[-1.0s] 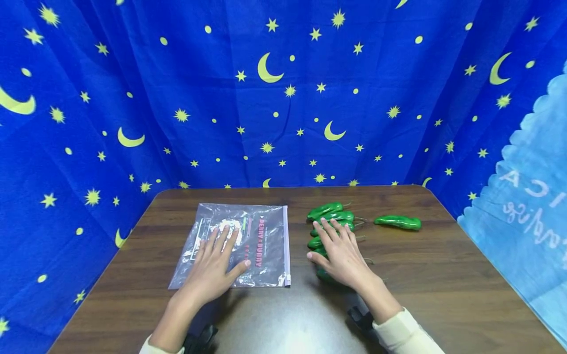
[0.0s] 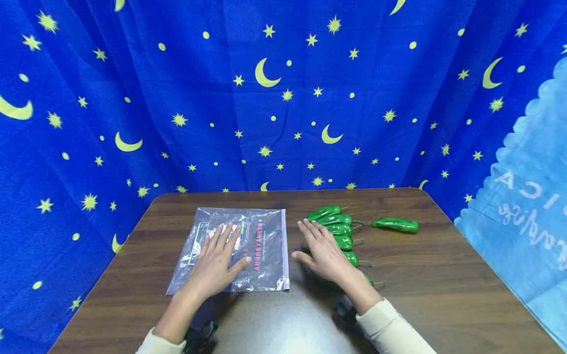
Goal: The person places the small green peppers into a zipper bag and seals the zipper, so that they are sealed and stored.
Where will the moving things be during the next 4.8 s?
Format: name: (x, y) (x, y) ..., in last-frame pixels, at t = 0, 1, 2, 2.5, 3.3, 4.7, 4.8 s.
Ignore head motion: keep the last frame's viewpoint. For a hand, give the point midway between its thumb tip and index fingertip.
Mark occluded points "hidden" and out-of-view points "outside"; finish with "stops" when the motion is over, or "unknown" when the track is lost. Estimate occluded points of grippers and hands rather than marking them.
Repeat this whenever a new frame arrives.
right hand: (294, 238) (285, 236) (279, 236) (285, 237) (286, 242) stops

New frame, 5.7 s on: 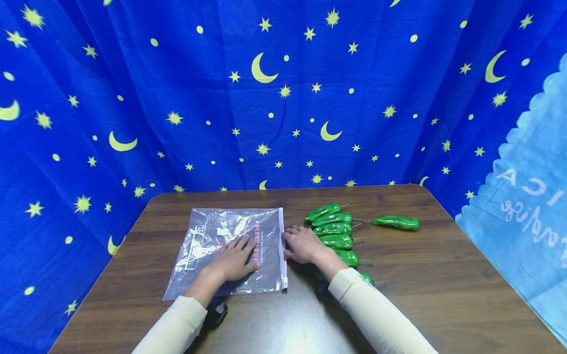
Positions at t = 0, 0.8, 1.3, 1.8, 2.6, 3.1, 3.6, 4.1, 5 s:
right hand: (279, 245) (273, 246) (268, 246) stops

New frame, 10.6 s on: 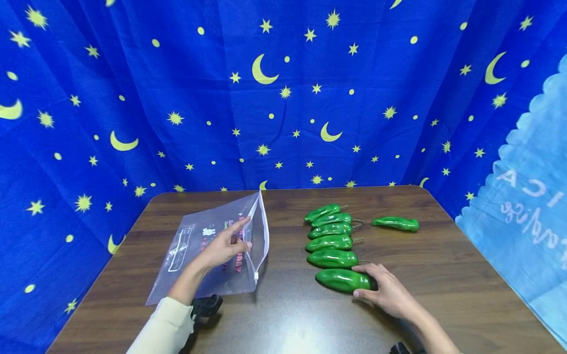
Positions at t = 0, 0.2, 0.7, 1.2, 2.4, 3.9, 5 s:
small green pepper: (344, 280) (344, 280) (344, 280) (342, 272) (306, 247) (277, 240) (266, 241)
right hand: (351, 282) (352, 282) (354, 283) (352, 276) (315, 250) (283, 241) (273, 242)

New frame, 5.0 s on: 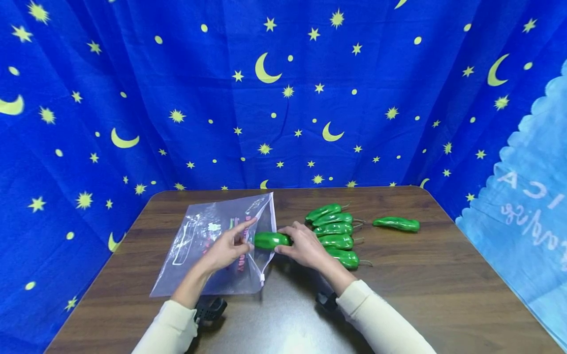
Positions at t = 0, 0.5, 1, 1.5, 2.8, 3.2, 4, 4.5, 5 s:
right hand: (275, 241) (271, 242) (269, 242) (264, 242) (276, 233) (291, 231) (342, 242) (351, 255) (348, 259)

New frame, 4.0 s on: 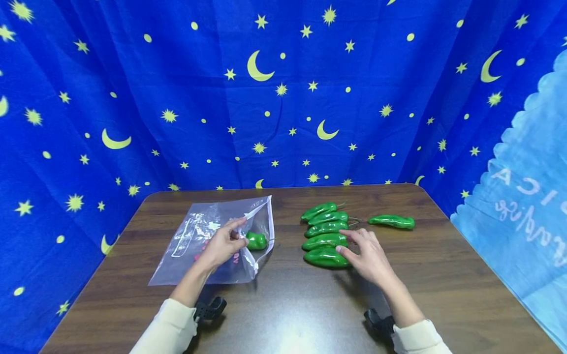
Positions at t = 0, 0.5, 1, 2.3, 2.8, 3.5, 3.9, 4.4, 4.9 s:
small green pepper: (329, 257) (329, 257) (329, 257) (330, 258) (330, 256) (324, 241) (315, 237) (303, 241) (296, 242)
right hand: (337, 241) (346, 254) (343, 258) (342, 259) (342, 258) (337, 246) (327, 241) (315, 244) (308, 244)

